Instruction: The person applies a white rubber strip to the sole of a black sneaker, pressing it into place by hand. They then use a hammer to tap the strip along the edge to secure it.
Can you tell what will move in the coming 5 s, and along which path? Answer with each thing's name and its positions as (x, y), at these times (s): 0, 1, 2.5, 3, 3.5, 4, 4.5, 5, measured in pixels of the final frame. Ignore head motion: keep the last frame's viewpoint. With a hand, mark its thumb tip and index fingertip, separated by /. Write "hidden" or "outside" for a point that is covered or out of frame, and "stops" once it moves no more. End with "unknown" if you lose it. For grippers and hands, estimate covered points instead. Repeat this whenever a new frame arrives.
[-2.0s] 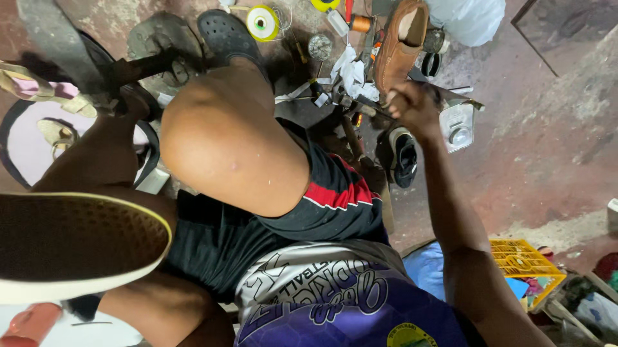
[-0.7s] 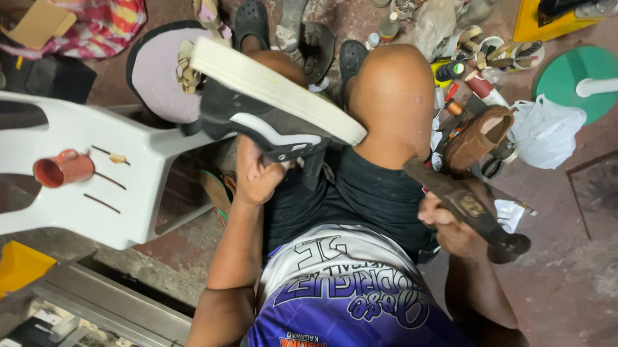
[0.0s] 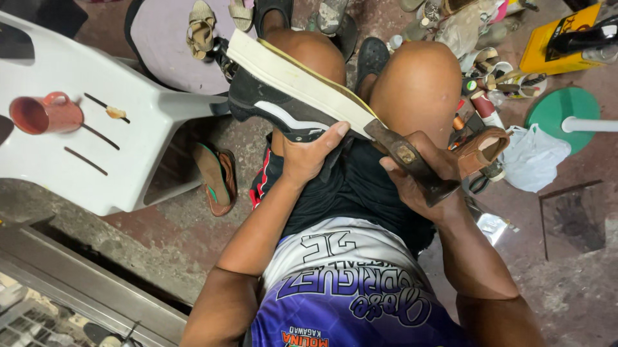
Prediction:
black sneaker with white sole: (299, 96) (290, 94) (306, 104) (307, 101) (295, 95) (301, 97) (300, 97) (277, 66)
cobbler's hammer with wooden handle: (409, 159) (385, 124) (378, 105) (394, 147) (443, 174) (381, 126) (415, 159) (470, 139)
left hand: (345, 126)/(339, 113) (342, 124)/(339, 113) (336, 139)/(332, 117) (333, 133)/(331, 117) (305, 121)/(306, 104) (312, 108)/(320, 105) (310, 113)/(315, 114) (289, 118)/(282, 89)
right hand: (381, 158)/(396, 150) (355, 129)/(368, 119) (349, 113)/(350, 109) (364, 148)/(371, 146) (413, 172)/(412, 168) (354, 126)/(360, 122) (391, 159)/(390, 156) (458, 130)/(443, 125)

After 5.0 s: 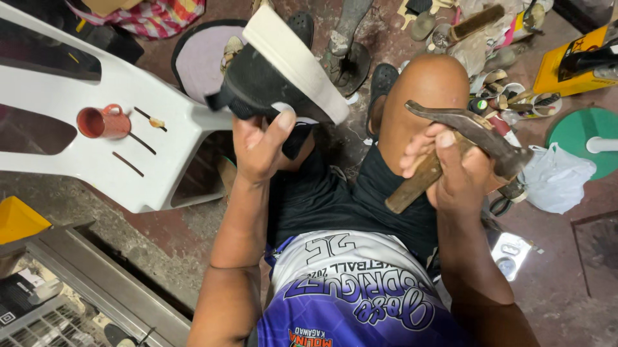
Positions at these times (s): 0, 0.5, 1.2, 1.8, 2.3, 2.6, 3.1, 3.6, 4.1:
black sneaker with white sole: (280, 75) (297, 106) (313, 133) (287, 130) (292, 130) (285, 130) (290, 130) (283, 128) (291, 129)
cobbler's hammer with wooden handle: (454, 145) (400, 140) (388, 121) (387, 158) (348, 129) (322, 120) (354, 104) (300, 97) (340, 123)
left hand: (289, 120)/(283, 95) (286, 129)/(296, 105) (341, 167)/(331, 137) (335, 168)/(317, 140) (339, 173)/(319, 141) (337, 169)/(320, 140) (337, 165)/(303, 134) (336, 163)/(280, 116) (329, 151)/(290, 115)
right hand: (442, 136)/(429, 133) (399, 122)/(383, 124) (379, 116)/(373, 114) (359, 163)/(373, 149) (325, 141)/(330, 127) (299, 130)/(309, 116) (330, 107)/(339, 102) (276, 110)/(284, 99) (318, 137)/(323, 127)

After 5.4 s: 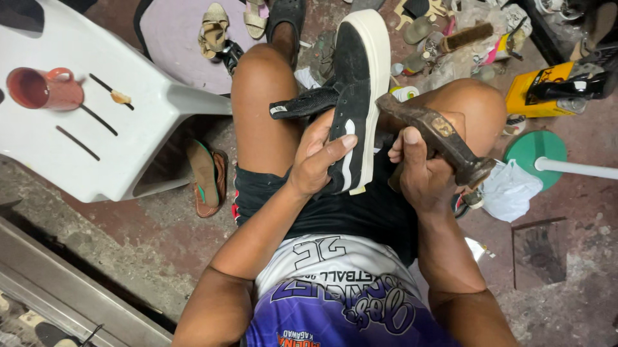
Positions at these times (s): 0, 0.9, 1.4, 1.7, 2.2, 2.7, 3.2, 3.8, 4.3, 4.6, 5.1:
black sneaker with white sole: (357, 101) (364, 101) (358, 74) (372, 72) (378, 92) (378, 114) (358, 115) (351, 114) (332, 121) (319, 121) (358, 119)
cobbler's hammer with wooden handle: (435, 135) (436, 110) (533, 142) (486, 188) hidden hidden hidden hidden hidden hidden hidden
left hand: (347, 144)/(364, 113) (356, 128)/(384, 104) (375, 136)/(369, 106) (387, 135)/(382, 100) (387, 148)/(387, 116) (367, 169)/(388, 133) (351, 131)/(373, 124) (365, 162)/(383, 134) (373, 187)/(386, 147) (366, 194)/(379, 152) (368, 203)/(369, 163)
right hand: (411, 128)/(401, 131) (377, 120)/(398, 93) (568, 117)/(535, 121) (471, 169)/(474, 168) (436, 176)/(436, 180) (488, 85)/(420, 87) (449, 113)/(400, 103) (419, 136)/(394, 120) (396, 140)/(387, 133) (372, 147)/(365, 131) (391, 161)/(361, 116)

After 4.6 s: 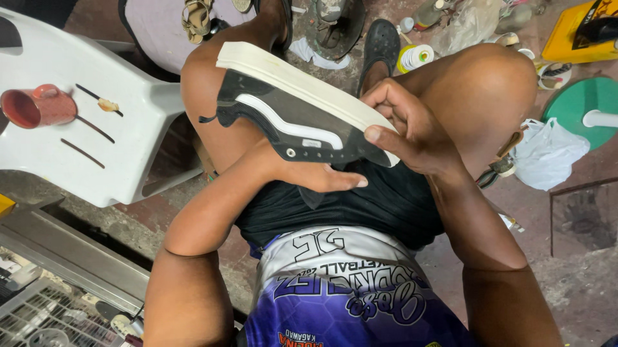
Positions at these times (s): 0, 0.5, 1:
black sneaker with white sole: (304, 108) (347, 101) (359, 103)
left hand: (362, 185)/(376, 136) (363, 196)/(362, 151) (355, 156)/(365, 145)
right hand: (366, 132)/(361, 111) (386, 148)/(356, 93) (434, 152)/(448, 89)

